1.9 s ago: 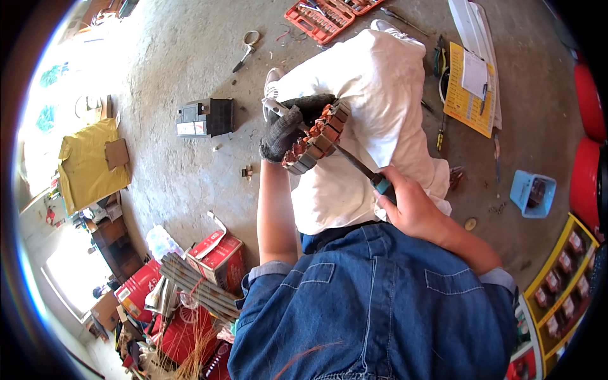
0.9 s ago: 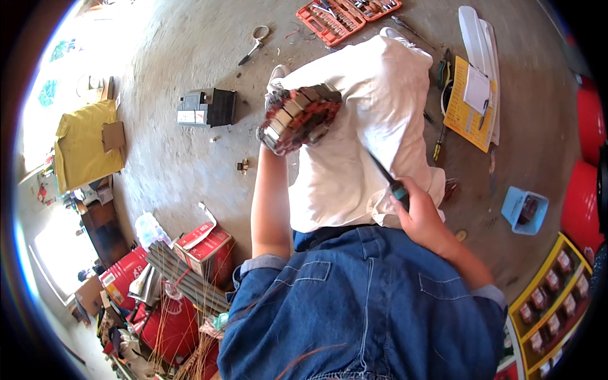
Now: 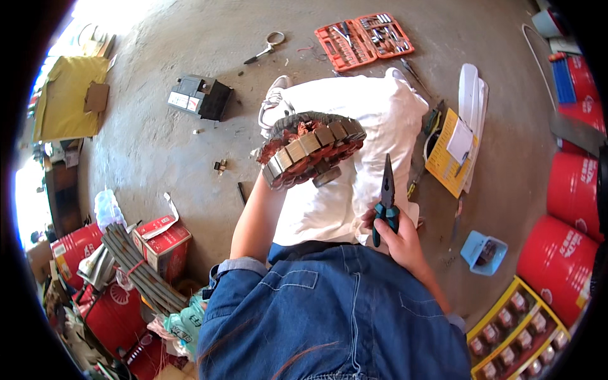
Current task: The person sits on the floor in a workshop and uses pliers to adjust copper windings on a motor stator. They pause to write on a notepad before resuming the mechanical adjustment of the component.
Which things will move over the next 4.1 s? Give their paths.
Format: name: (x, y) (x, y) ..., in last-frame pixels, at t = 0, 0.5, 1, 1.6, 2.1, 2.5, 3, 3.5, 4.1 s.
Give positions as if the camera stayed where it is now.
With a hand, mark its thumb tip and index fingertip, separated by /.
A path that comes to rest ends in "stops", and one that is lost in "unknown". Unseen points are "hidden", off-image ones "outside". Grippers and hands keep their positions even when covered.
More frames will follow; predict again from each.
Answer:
motor stator with copper windings: (313, 152) (348, 205) (350, 197) (359, 196) (344, 188) (339, 182) stops
green-handled long-nose pliers: (387, 202) (394, 224) (380, 223) (411, 196) (408, 235) (395, 236) (399, 230) (402, 231) (399, 220)
left hand: (290, 126)/(325, 123) (336, 179)/(364, 182) (335, 187)/(363, 189) (356, 199)/(349, 175) (363, 199)/(367, 173) (342, 186)/(359, 160) (337, 178)/(353, 152) (353, 178)/(359, 153) (350, 179)/(356, 156)
right hand: (376, 221)/(371, 209) (385, 243)/(375, 232) (377, 239)/(368, 241) (401, 211)/(395, 208) (405, 252)/(405, 238) (396, 248)/(399, 235) (399, 243)/(404, 229) (399, 244)/(407, 230) (400, 231)/(407, 216)

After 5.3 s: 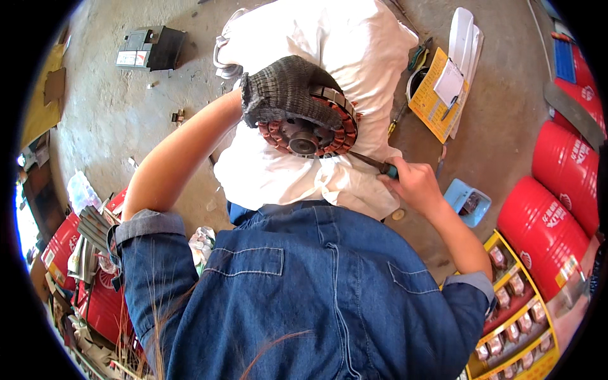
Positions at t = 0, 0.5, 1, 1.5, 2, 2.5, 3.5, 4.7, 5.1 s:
motor stator with copper windings: (310, 127) (311, 129) (308, 122) (314, 127) (312, 126) (278, 132) (302, 170) (309, 153) (311, 153)
green-handled long-nose pliers: (382, 167) (383, 177) (381, 155) (386, 177) (384, 168) (382, 208) (372, 226) (374, 213) (377, 208)
left hand: (337, 125)/(334, 96) (331, 127)/(331, 96) (324, 119)/(328, 92) (331, 125)/(331, 94) (321, 123)/(321, 92) (271, 118)/(275, 86) (305, 143)/(307, 131) (316, 153)/(321, 115) (319, 152)/(322, 114)
right hand: (381, 179)/(392, 164) (380, 192)/(388, 175) (382, 163)/(389, 146) (382, 191)/(395, 177) (383, 181)/(390, 162) (388, 222)/(388, 202) (385, 242)/(382, 221) (377, 241)/(376, 210) (383, 218)/(381, 208)

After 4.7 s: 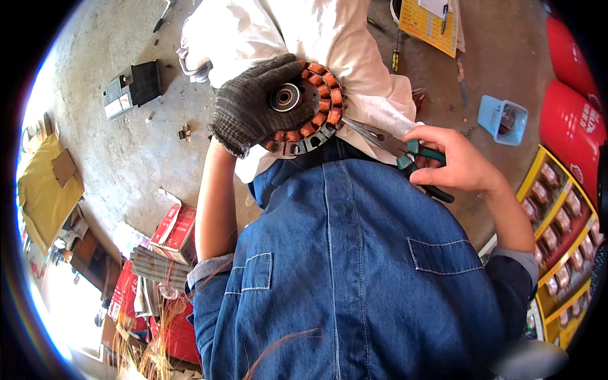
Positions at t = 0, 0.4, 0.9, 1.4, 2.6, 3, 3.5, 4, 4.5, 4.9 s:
motor stator with copper windings: (302, 108) (306, 109) (307, 105) (304, 104) (315, 105) stops
green-handled long-nose pliers: (399, 149) (400, 143) (395, 139) (415, 145) (399, 139) (399, 134) (402, 131) (392, 126) (400, 130) (394, 138)
left hand: (309, 106)/(299, 66) (313, 104)/(300, 65) (314, 97)/(302, 60) (316, 107)/(300, 53) (320, 98)/(303, 62) (320, 99)/(303, 57) (320, 99)/(308, 62) (314, 102)/(308, 64) (318, 99)/(306, 61) (317, 97)/(308, 61)
right hand: (412, 182)/(401, 146) (408, 151)/(405, 142) (403, 147)/(396, 136) (424, 161)/(423, 142) (399, 156)/(416, 138) (400, 145)/(407, 130) (403, 143)/(408, 124) (393, 139)/(400, 120) (407, 144)/(406, 129) (409, 151)/(397, 150)

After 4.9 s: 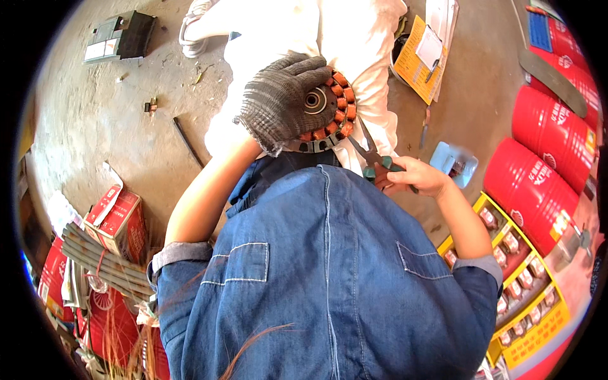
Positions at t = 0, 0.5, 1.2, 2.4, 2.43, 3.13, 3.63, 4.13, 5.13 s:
motor stator with copper windings: (321, 109) (312, 108) (319, 108) (314, 107) (313, 108) (334, 111) (335, 109) (299, 113) (330, 69)
green-handled long-nose pliers: (373, 160) (374, 176) (384, 157) (372, 158) (371, 160) (388, 163) (391, 161) (369, 148) outside
left hand: (322, 105)/(327, 70) (314, 98)/(313, 81) (329, 106)/(322, 83) (323, 115)/(317, 85) (322, 116)/(317, 86) (335, 100)/(334, 80) (332, 92)/(332, 67) (329, 104)/(319, 74) (310, 3)/(305, 9)
right hand: (387, 173)/(371, 171) (384, 195)/(373, 199) (379, 185)/(394, 160) (404, 167)/(379, 159) (410, 164)/(379, 158) (419, 179)/(384, 191) (418, 183)/(391, 190) (427, 156)/(393, 136) unknown

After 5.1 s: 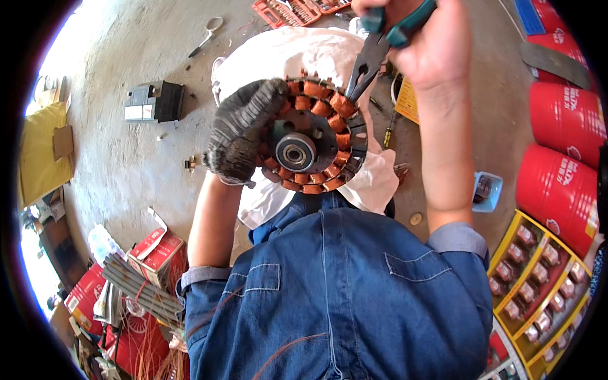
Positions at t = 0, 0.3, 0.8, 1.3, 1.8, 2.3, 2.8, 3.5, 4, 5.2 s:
motor stator with copper windings: (310, 136) (310, 91) (310, 88) (300, 73) (277, 75) (283, 88) (313, 111) (320, 162) (327, 172) (336, 179)
green-handled long-nose pliers: (377, 44) outside (333, 12) (303, 16) (270, 26) (302, 13) (361, 54) (353, 115) (361, 148) (373, 164)
left hand: (280, 89)/(285, 89) (269, 54)/(281, 54) (274, 50)/(279, 51) (254, 44)/(256, 49) (302, 169)/(299, 151) (223, 173)/(222, 141) (308, 87)/(301, 72) (318, 145)/(306, 131) (305, 144)/(310, 145) (329, 174)/(327, 153)

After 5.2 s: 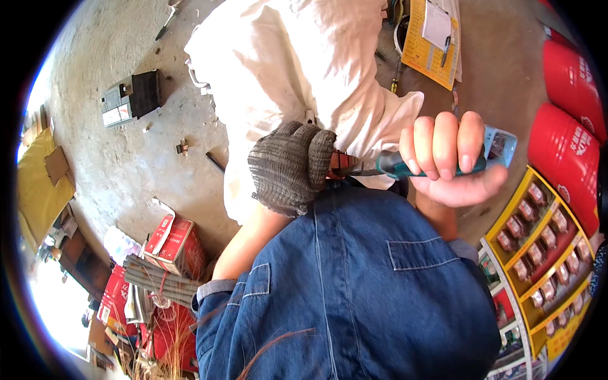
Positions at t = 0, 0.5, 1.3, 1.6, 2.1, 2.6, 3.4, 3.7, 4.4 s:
motor stator with copper windings: (337, 163) (331, 171) (331, 159) (323, 144) (323, 152) (326, 154) (323, 145) (321, 162) (315, 146)
green-handled long-nose pliers: (382, 167) (371, 191) (353, 217) (365, 206) (353, 98) (354, 104) (373, 260) (372, 198) (387, 164)
left hand: (328, 158)/(324, 133) (322, 161)/(311, 146) (310, 123)/(303, 113) (306, 97)/(297, 89) (301, 116)/(306, 84) (313, 108)/(309, 100) (319, 81)/(312, 83) (304, 108)/(290, 81) (331, 151)/(315, 154)
right hand: (517, 185)/(468, 169) (460, 287)/(428, 259) (363, 318)/(359, 295) (380, 298)/(365, 273) (399, 20)/(373, 30) (396, 23)/(368, 35) (354, 275)/(354, 251) (463, 240)/(433, 199) (442, 170)/(435, 148)

